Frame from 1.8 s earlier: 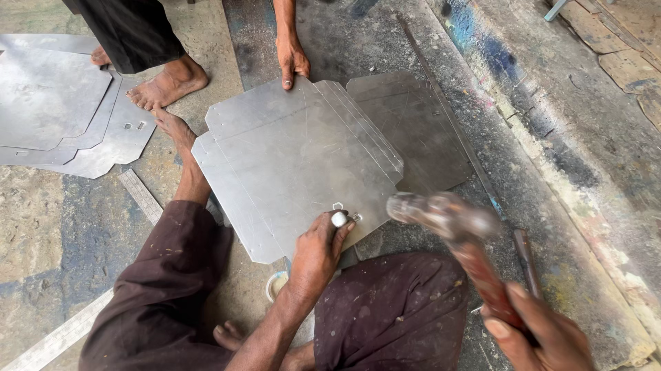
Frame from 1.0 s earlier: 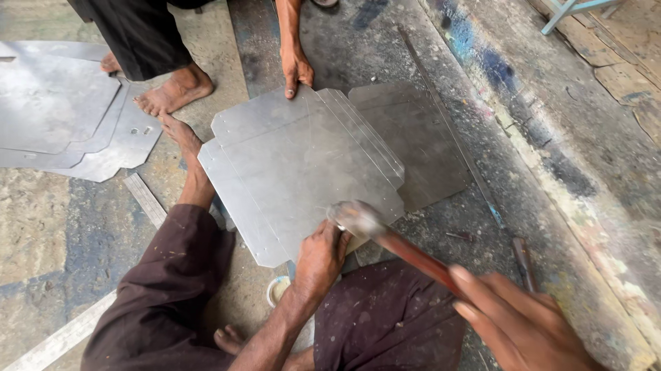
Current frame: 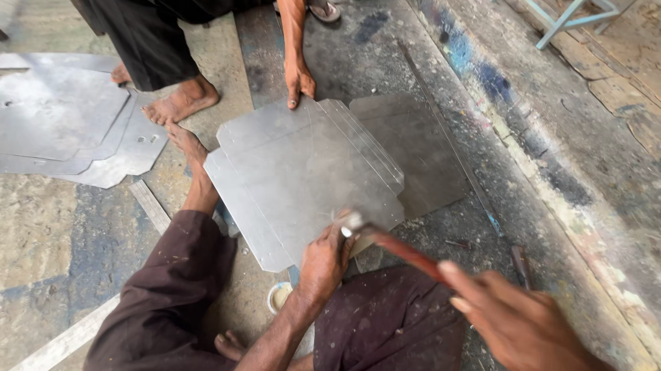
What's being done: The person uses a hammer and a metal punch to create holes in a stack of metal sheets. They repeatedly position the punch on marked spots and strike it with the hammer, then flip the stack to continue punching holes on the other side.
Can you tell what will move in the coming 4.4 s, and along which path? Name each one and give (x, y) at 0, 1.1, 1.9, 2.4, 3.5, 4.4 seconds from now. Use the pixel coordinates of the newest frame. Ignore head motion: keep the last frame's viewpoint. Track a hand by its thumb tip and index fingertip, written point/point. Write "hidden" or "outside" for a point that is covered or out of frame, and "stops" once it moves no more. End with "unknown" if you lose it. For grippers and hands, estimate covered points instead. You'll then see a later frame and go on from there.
ball-peen hammer with red wooden handle: (403, 250) (410, 259) (424, 250) (421, 256) stops
steel punch: (345, 235) (343, 233) (317, 220) (317, 221) (320, 220) (322, 221)
left hand: (354, 236)/(344, 222) (353, 237)/(343, 237) (329, 218)/(326, 225) (328, 221)/(329, 225) (331, 220)/(329, 226) (334, 222)/(330, 231)
right hand: (454, 306)/(442, 256) (453, 317)/(450, 273) (423, 255)/(421, 247) (350, 243)/(349, 231) (357, 235)/(356, 226) (358, 238)/(354, 234)

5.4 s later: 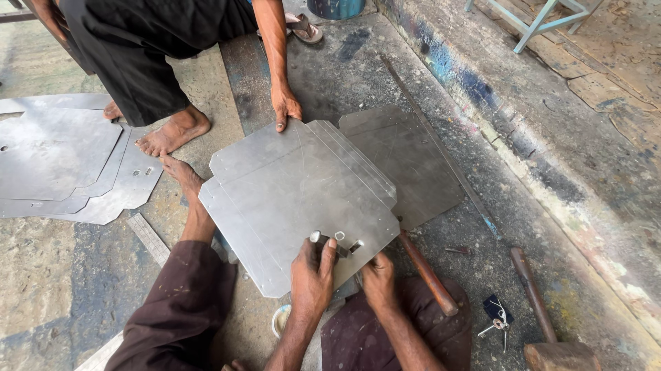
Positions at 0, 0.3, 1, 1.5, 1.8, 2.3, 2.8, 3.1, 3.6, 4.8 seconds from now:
ball-peen hammer with red wooden handle: (421, 266) (421, 266) (421, 266) (421, 266) (421, 266) (421, 266) (421, 266) (421, 266) (421, 266) (412, 255)
steel punch: (320, 241) (321, 241) (267, 275) (263, 286) (261, 292) (257, 303) (276, 293) (285, 280) (176, 320) (120, 353)
notched metal sheet: (299, 206) (300, 206) (298, 208) (291, 202) (282, 225) (275, 202) (355, 151) (360, 196) (286, 260) (245, 291)
left hand: (333, 241)/(329, 250) (332, 241)/(329, 249) (264, 273)/(268, 262) (163, 139)/(140, 127) (165, 130)/(138, 125) (162, 147)/(220, 135) (207, 131)/(169, 157) (295, 258)/(302, 262) (203, 300)/(200, 280) (155, 333)/(141, 332)
right hand: (358, 254)/(354, 249) (359, 259)/(355, 257) (382, 253)/(382, 228) (363, 245)/(364, 224) (351, 261)/(357, 243) (374, 177)/(390, 175) (472, 51)/(476, 69) (445, 100)/(446, 109) (387, 201)/(386, 201) (434, 297)/(434, 259)

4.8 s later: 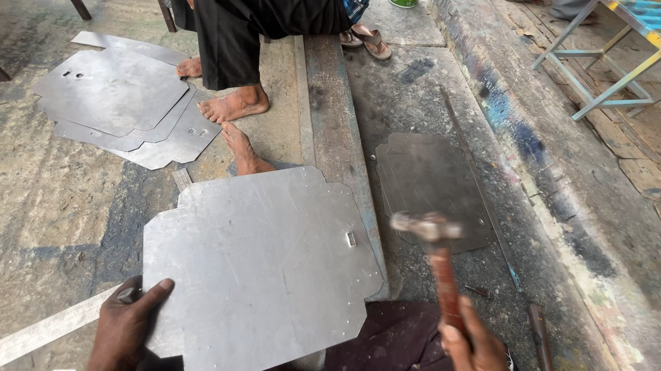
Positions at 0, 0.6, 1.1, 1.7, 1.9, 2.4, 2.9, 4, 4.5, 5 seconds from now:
ball-peen hammer with red wooden handle: (444, 278) (411, 267) (393, 261) (392, 257) (394, 251) (384, 271) (392, 276) (396, 270) (416, 286) (444, 297)
steel punch: (130, 295) (137, 292) (139, 290) (142, 289) (141, 288) (142, 286) (143, 286) (135, 284) (99, 226) (461, 111)
notched metal sheet: (260, 270) (269, 270) (269, 269) (273, 270) (271, 269) (272, 268) (273, 269) (265, 263) (261, 243) (427, 177)
left hand: (168, 285)/(151, 281) (175, 284)/(158, 283) (177, 284)/(165, 280) (179, 280)/(165, 278) (178, 280)/(168, 276) (180, 279)/(169, 271) (180, 277)/(165, 271) (173, 279)/(163, 274) (146, 217)/(157, 207) (495, 120)/(443, 102)
right hand: (445, 328)/(455, 291) (433, 313)/(435, 279) (427, 304)/(427, 271) (424, 294)/(424, 260) (429, 292)/(429, 261) (425, 305)/(419, 270) (435, 311)/(428, 277) (414, 294)/(411, 262) (411, 315)/(413, 286) (415, 312)/(424, 279)

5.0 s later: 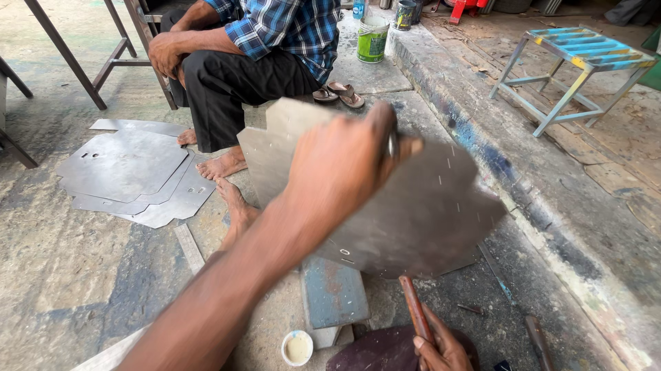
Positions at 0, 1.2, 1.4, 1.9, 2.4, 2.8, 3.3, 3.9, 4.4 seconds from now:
ball-peen hammer with red wooden handle: (415, 307) (423, 342) (447, 333) (465, 296) (541, 335) (494, 349) (469, 310) outside hidden
steel punch: (393, 142) (253, 251) (261, 252) (334, 237) (350, 255) (351, 257) stops
notched metal sheet: (387, 201) (318, 236) stops
left hand: (418, 146)/(379, 137) (244, 221)/(256, 224) (270, 248)/(252, 227) (343, 252)/(338, 248) (350, 272)/(349, 266) (350, 271)/(351, 266) (351, 271)/(352, 268) (348, 274)/(346, 268) (347, 275)/(347, 267)
right hand: (417, 340)/(423, 305) outside/(434, 336) outside/(457, 340) (431, 297)/(431, 289) (497, 361)/(504, 348) outside outside/(479, 334) (487, 356)/(486, 310) (502, 341)/(503, 315)

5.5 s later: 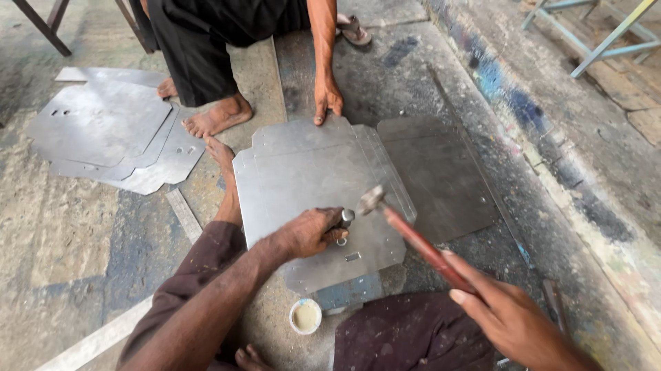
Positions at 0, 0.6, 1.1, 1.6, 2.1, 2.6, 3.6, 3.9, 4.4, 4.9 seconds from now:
ball-peen hammer with red wooden handle: (421, 245) (529, 185) (627, 231) (618, 205) (547, 173) (412, 203) (412, 197) (397, 197) (428, 167) (437, 160)
steel punch: (346, 218) (344, 215) (338, 215) (333, 215) (330, 214) (328, 214) (323, 214) (326, 217) (326, 219) (325, 222)
left hand: (349, 235)/(340, 226) (346, 230)/(336, 224) (342, 229)/(333, 223) (338, 228)/(330, 223) (337, 225)/(326, 221) (336, 223)/(325, 222) (337, 224)/(324, 226) (339, 226)/(326, 228) stops
right hand: (455, 300)/(455, 257) (540, 279)/(537, 243) (580, 263)/(563, 245) (518, 254)/(517, 206) (463, 262)/(456, 214) (439, 260)/(423, 244) (457, 267)/(449, 213) (452, 250)/(434, 195) (493, 252)/(482, 201) (485, 253)/(478, 184)

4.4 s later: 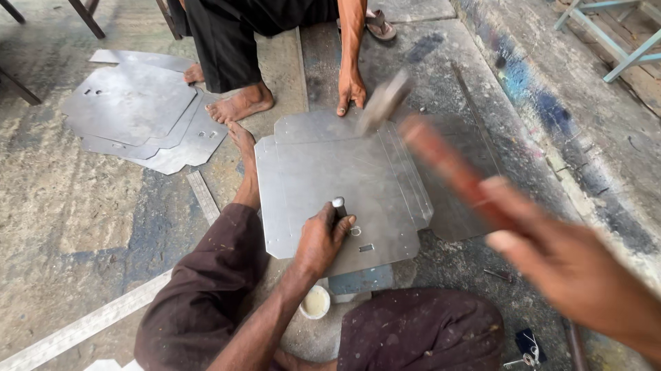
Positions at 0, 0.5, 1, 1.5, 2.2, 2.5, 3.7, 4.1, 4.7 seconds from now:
ball-peen hammer with red wooden handle: (446, 163) (457, 155) (423, 202) (393, 226) (455, 246) (467, 231) (396, 228) (507, 163) (445, 239)
steel punch: (340, 209) (339, 212) (328, 213) (339, 218) (336, 221) (344, 223) (342, 214) (339, 213) (325, 216)
left hand: (352, 217)/(340, 219) (354, 219)/(340, 222) (343, 216)/(336, 219) (353, 222)/(338, 227) (353, 229)/(345, 236) (359, 231)/(347, 237) (355, 220)/(340, 226) (353, 220)/(341, 228) (331, 212)/(333, 215)
right hand: (507, 252)/(499, 201) (499, 250)/(497, 181) (471, 272)/(464, 221) (444, 275)/(427, 225) (507, 305)/(502, 263) (528, 309)/(523, 256) (450, 286)/(424, 234) (526, 273)/(531, 195) (480, 303)/(482, 256)

